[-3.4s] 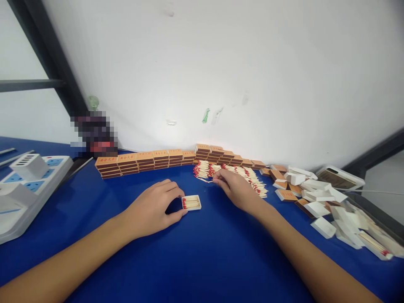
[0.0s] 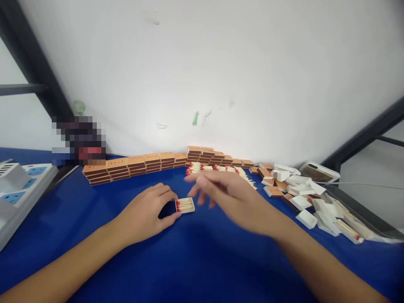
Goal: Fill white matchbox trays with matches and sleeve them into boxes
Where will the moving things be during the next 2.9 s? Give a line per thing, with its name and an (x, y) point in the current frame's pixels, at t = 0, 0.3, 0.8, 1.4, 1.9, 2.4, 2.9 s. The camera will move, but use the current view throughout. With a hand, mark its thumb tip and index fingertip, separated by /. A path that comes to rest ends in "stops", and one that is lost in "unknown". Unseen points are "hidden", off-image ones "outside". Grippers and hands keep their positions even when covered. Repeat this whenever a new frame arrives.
red-tipped match: hidden hidden hidden (195, 181) (190, 192) (182, 202) hidden

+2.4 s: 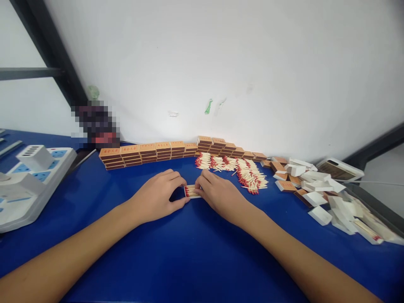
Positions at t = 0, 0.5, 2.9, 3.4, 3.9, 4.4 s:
white matchbox tray: (192, 192) (194, 192) (200, 200) (203, 192) stops
orange matchbox sleeve: hidden hidden (160, 186) (176, 186) (182, 188) (183, 188)
left hand: (187, 197)/(186, 190) (189, 198)/(187, 190) (163, 192)/(154, 188) (178, 196)/(178, 178) (183, 198)/(184, 184) (183, 198)/(187, 182)
right hand: (195, 189)/(198, 190) (207, 174)/(206, 176) outside (207, 200)/(206, 191) (206, 198)/(202, 187) (207, 197)/(204, 184)

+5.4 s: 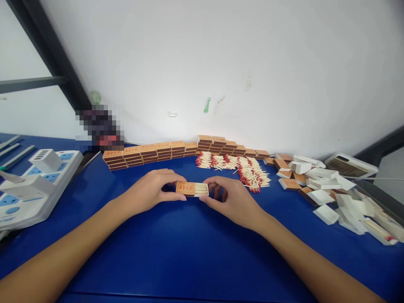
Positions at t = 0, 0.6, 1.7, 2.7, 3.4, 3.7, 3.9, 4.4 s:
orange matchbox sleeve: (186, 189) (183, 188) (183, 188) (184, 190) (186, 141) (190, 137) (192, 137) (191, 140)
red-tipped match: hidden (205, 166) (197, 187) hidden hidden hidden hidden hidden
left hand: (187, 199)/(188, 184) (185, 198)/(185, 183) (184, 198)/(183, 184) (186, 201)/(183, 187) (188, 147)/(183, 139) (190, 142)/(186, 137) (191, 143)/(188, 137) (192, 147)/(185, 143)
right hand: (202, 198)/(202, 190) (209, 167)/(208, 172) (205, 187)/(203, 190) (190, 197)/(193, 196) (208, 178)/(211, 179) stops

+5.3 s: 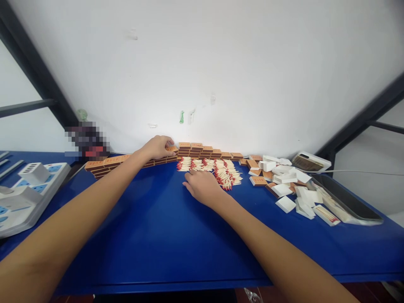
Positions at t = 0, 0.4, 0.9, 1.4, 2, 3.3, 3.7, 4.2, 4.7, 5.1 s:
left hand: (175, 155)/(174, 146) (174, 156)/(174, 147) (171, 155)/(174, 146) (171, 135)/(170, 140) (171, 156)/(170, 147) (174, 152)/(172, 138) (169, 152)/(167, 139) (169, 154)/(168, 142) (168, 156)/(167, 140) (160, 159)/(163, 145)
right hand: (186, 183)/(188, 181) (186, 183)/(188, 181) (185, 182)/(188, 180) (186, 183)/(188, 181) (185, 183)/(188, 181) (185, 169)/(196, 156) (188, 170)/(192, 166) stops

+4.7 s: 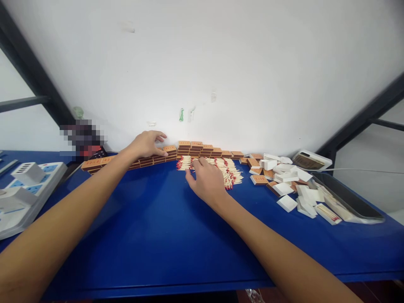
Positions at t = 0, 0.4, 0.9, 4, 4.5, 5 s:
left hand: (168, 155)/(166, 139) (159, 158)/(161, 143) (147, 159)/(148, 142) unknown

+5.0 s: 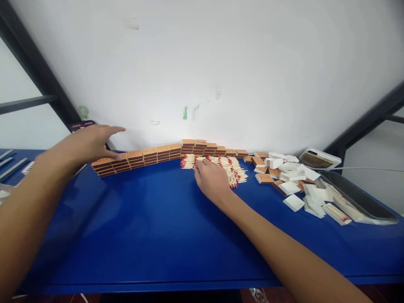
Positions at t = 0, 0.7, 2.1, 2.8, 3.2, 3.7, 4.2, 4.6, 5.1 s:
orange matchbox sleeve: (241, 152) (240, 150) (159, 189) (146, 196) (139, 195) (129, 193) stops
white matchbox tray: (276, 156) (276, 156) (276, 156) (273, 157) (269, 144) (183, 203) (182, 201) stops
red-tipped match: hidden hidden hidden hidden hidden hidden hidden (224, 182) (213, 175)
left hand: (129, 152)/(123, 129) (162, 182)/(165, 185) (171, 197)/(170, 174) (164, 203)/(165, 191) (142, 194)/(158, 191) (177, 215)/(180, 194) (173, 206)/(179, 199) stops
right hand: (197, 168)/(198, 169) (239, 148)/(240, 151) (180, 174)/(185, 183) (266, 160)/(268, 160) (269, 140)/(273, 142) (182, 189)/(184, 188) (236, 176)/(236, 178) (230, 185)/(231, 184) (215, 179)/(222, 179)

